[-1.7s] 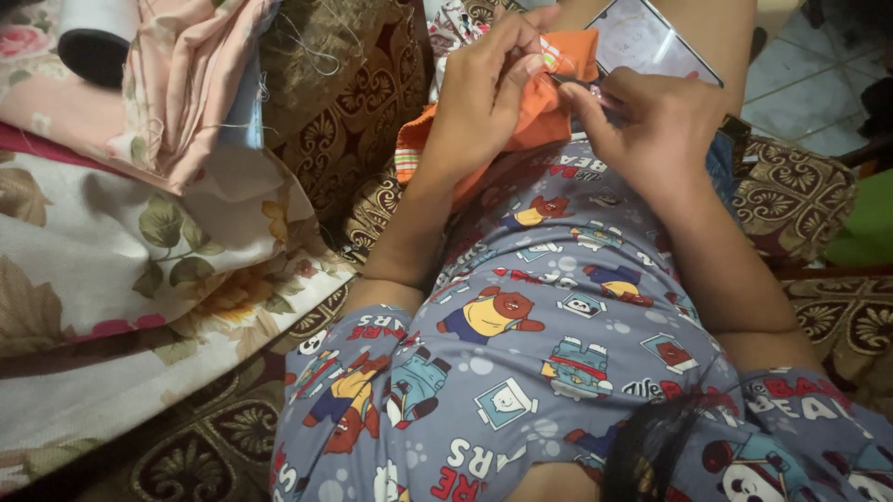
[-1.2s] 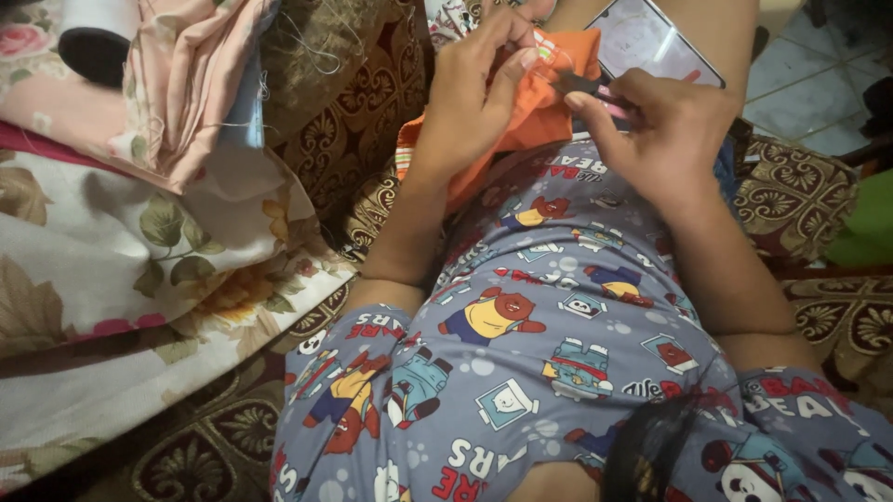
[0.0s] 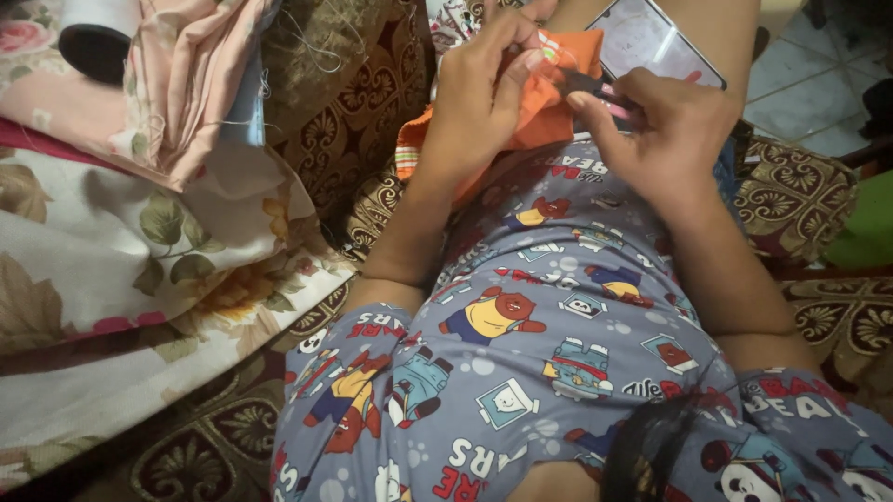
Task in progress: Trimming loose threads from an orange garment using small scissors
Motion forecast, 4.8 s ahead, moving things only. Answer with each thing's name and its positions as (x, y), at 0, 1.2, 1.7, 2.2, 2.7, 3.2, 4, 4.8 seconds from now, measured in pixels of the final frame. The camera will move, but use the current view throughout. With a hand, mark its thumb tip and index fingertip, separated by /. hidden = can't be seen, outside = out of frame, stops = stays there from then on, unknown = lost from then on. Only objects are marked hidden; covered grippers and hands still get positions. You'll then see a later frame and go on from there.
orange garment with striped trim: (536, 112) (537, 112) (551, 108) (541, 110) (542, 108) (549, 108) (552, 105) (525, 137)
small pink-handled scissors: (600, 89) (604, 90) (611, 90) (606, 90) (611, 89) (612, 89) (609, 86) (617, 74)
left hand: (534, 49)/(529, 61) (536, 57)/(532, 63) (556, 60)/(553, 67) (543, 47)/(542, 61) (546, 52)/(542, 65) (552, 54)/(547, 69) (557, 60)/(554, 71) (587, 103)/(555, 69)
right hand: (577, 94)/(627, 130) (582, 84)/(635, 127) (583, 78)/(635, 120) (579, 86)/(629, 123) (584, 82)/(632, 119) (585, 81)/(637, 123) (584, 79)/(628, 116) (564, 92)/(579, 95)

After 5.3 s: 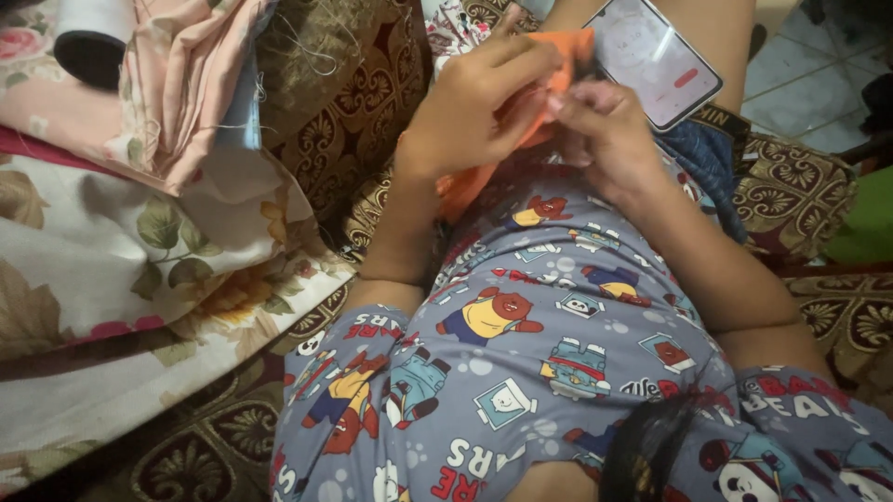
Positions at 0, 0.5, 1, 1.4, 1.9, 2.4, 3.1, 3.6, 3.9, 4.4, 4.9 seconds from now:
small pink-handled scissors: (592, 75) (600, 79) (584, 93) (583, 96) (584, 100) (581, 99) (583, 98) (586, 101) (591, 96) stops
left hand: (541, 86)/(546, 84) (538, 87)/(540, 87) (524, 81)/(515, 86) (511, 78)/(503, 80) (513, 84)/(509, 91) (519, 76)/(530, 72) (530, 76)/(518, 79) (533, 70)/(522, 77) (526, 72)/(517, 77) (534, 76)/(521, 80) (535, 61)/(521, 72)
right hand: (548, 102)/(573, 124) (554, 101)/(567, 121) (559, 110)/(562, 109) (559, 99)/(600, 123) (557, 102)/(608, 126) (553, 94)/(609, 128) (558, 97)/(607, 131) (558, 100)/(615, 134) (568, 100)/(615, 124) (571, 92)/(621, 125) (572, 91)/(621, 128)

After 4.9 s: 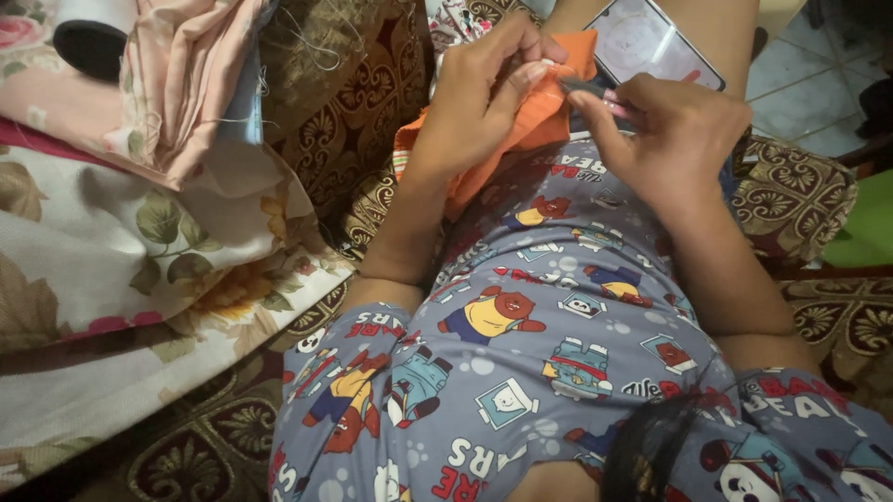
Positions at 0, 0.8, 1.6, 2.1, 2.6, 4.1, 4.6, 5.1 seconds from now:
orange garment with striped trim: (532, 117) (534, 120) (529, 132) (526, 136) (524, 132) (526, 125) stops
small pink-handled scissors: (601, 93) (602, 92) (605, 74) (618, 75) (636, 73) (597, 102) stops
left hand: (544, 60)/(529, 72) (547, 71)/(530, 78) (566, 87)/(555, 88) (580, 96)/(543, 86) (568, 70)/(556, 85) (542, 72)/(534, 84) (550, 69)/(536, 84) (546, 51)/(538, 72)
right hand: (578, 92)/(627, 130) (579, 89)/(631, 126) (569, 99)/(591, 117) (568, 89)/(593, 115) (576, 90)/(593, 103) (573, 104)/(623, 127) stops

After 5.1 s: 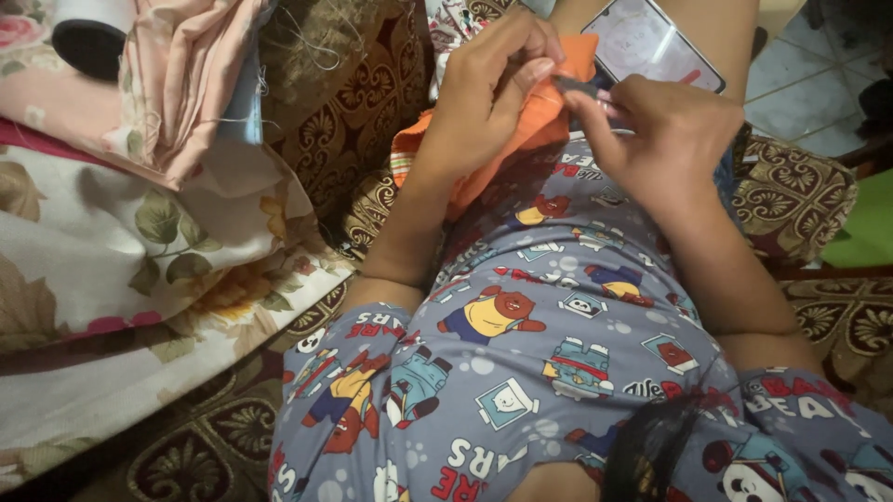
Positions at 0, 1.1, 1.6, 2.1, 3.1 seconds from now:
orange garment with striped trim: (532, 119) (531, 122) (526, 125) (522, 126) (511, 139)
small pink-handled scissors: (597, 95) (598, 97) (600, 97) (614, 92) (619, 85)
left hand: (548, 49)/(540, 71) (553, 72)/(547, 85) (551, 72)/(542, 83) (553, 75)/(543, 83) (542, 129)/(550, 37)
right hand: (570, 92)/(622, 126) (573, 91)/(629, 133) (573, 94)/(631, 137) (589, 88)/(611, 113) (564, 109)/(584, 106)

